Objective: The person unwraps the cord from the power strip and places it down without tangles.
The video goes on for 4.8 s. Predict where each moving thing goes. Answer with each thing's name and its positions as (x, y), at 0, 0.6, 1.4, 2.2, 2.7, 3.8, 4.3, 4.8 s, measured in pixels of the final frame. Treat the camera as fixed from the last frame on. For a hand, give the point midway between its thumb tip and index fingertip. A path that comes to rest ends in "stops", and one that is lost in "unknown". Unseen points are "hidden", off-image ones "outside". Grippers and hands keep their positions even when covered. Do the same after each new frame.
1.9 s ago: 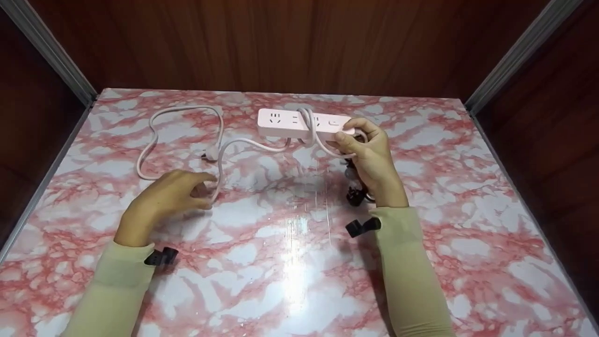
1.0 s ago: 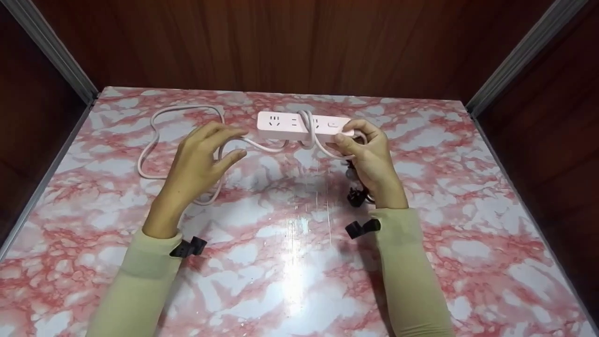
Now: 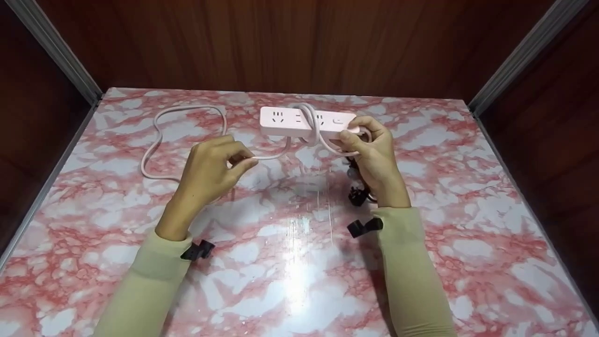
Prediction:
left hand: (258, 159) (238, 138) (224, 122) (226, 137) (229, 167) (206, 183) (222, 165) (255, 148)

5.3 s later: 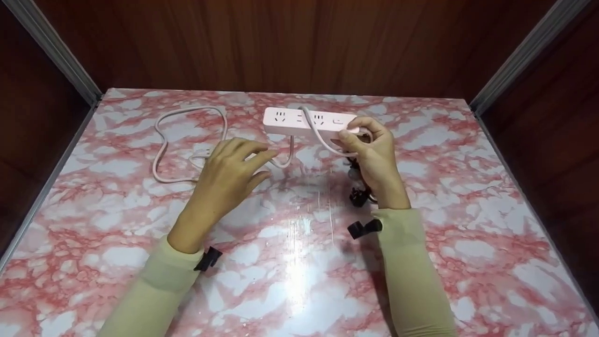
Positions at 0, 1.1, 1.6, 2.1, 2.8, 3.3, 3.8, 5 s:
pink power strip with cord: (310, 123) (312, 121) (315, 118) (312, 120) (304, 130) (306, 131) (308, 127) (297, 132)
left hand: (278, 160) (269, 165) (264, 156) (256, 149) (240, 132) (233, 113) (223, 104) (217, 210)
right hand: (348, 128) (350, 126) (353, 125) (352, 127) (345, 133) (346, 133) (344, 131) (329, 135)

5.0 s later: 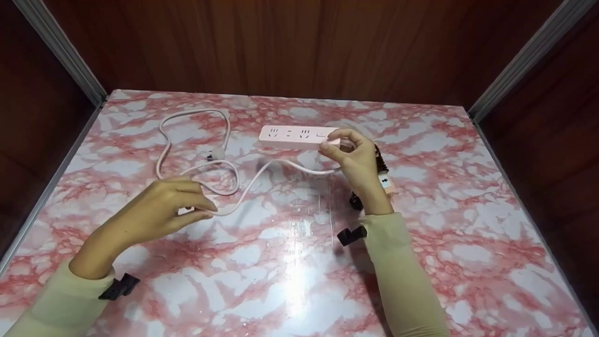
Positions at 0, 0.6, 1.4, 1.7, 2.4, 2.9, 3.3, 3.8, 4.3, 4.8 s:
pink power strip with cord: (299, 137) (274, 135) (254, 140) (251, 140) (242, 140) (222, 140) (214, 140) (209, 140) (206, 138) (205, 137)
left hand: (219, 211) (215, 231) (218, 241) (218, 238) (212, 235) (204, 241) (191, 242) (175, 239) (160, 232) (152, 222)
right hand: (329, 140) (298, 134) (280, 141) (279, 138) (272, 138) (253, 138) (248, 139) (245, 146) (240, 141) (241, 141)

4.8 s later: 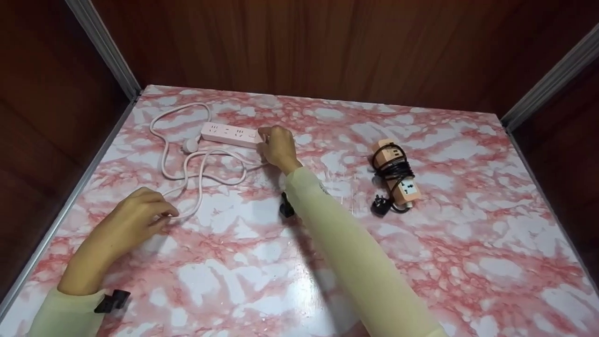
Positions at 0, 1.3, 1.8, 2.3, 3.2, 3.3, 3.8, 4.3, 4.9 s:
left hand: (179, 213) (221, 193) (258, 187) (286, 185) (296, 189) unknown
right hand: (266, 140) (390, 132) (432, 164) (430, 184) (411, 190) (410, 190) (415, 181) (420, 174) (421, 166)

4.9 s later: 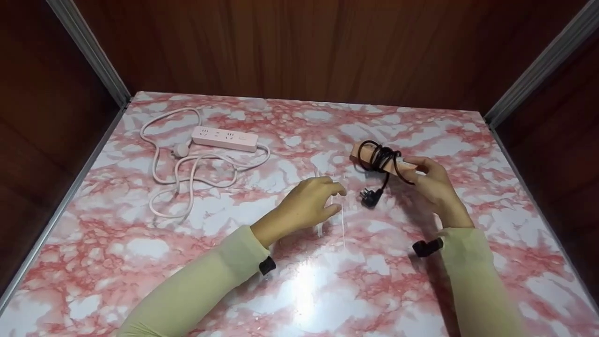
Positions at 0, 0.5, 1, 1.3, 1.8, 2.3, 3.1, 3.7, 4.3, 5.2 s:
orange power strip with black cord: (384, 160) (384, 160) (384, 160) (384, 159) (378, 156) (360, 136) (354, 123) (361, 122) (358, 130) (352, 139)
left hand: (348, 198) (366, 189) (380, 190) (384, 196) (369, 191) (337, 179) (321, 167) (316, 162) (305, 152) (289, 132)
right hand: (407, 163) (406, 160) (405, 160) (405, 159) (400, 156) (386, 139) (385, 126) (390, 126) (389, 132) (379, 138)

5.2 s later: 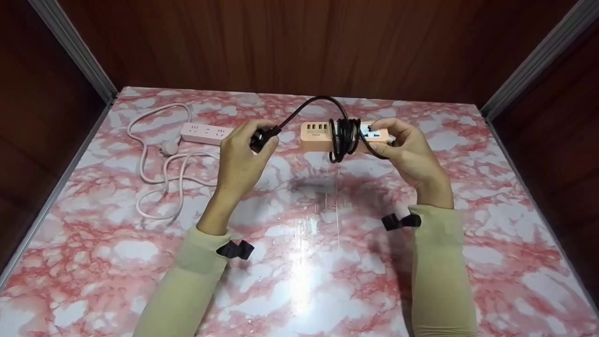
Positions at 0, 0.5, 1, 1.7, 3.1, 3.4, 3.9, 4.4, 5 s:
orange power strip with black cord: (345, 136) (351, 123) (357, 117) (357, 118) (355, 122) (355, 122) (355, 121) (355, 122) (360, 119)
left hand: (280, 128) (285, 133) (276, 158) (269, 173) (274, 194) (297, 186) (326, 176) (332, 179) (325, 172)
right hand: (374, 134) (380, 126) (387, 122) (387, 124) (386, 125) (386, 125) (386, 125) (386, 125) (392, 123)

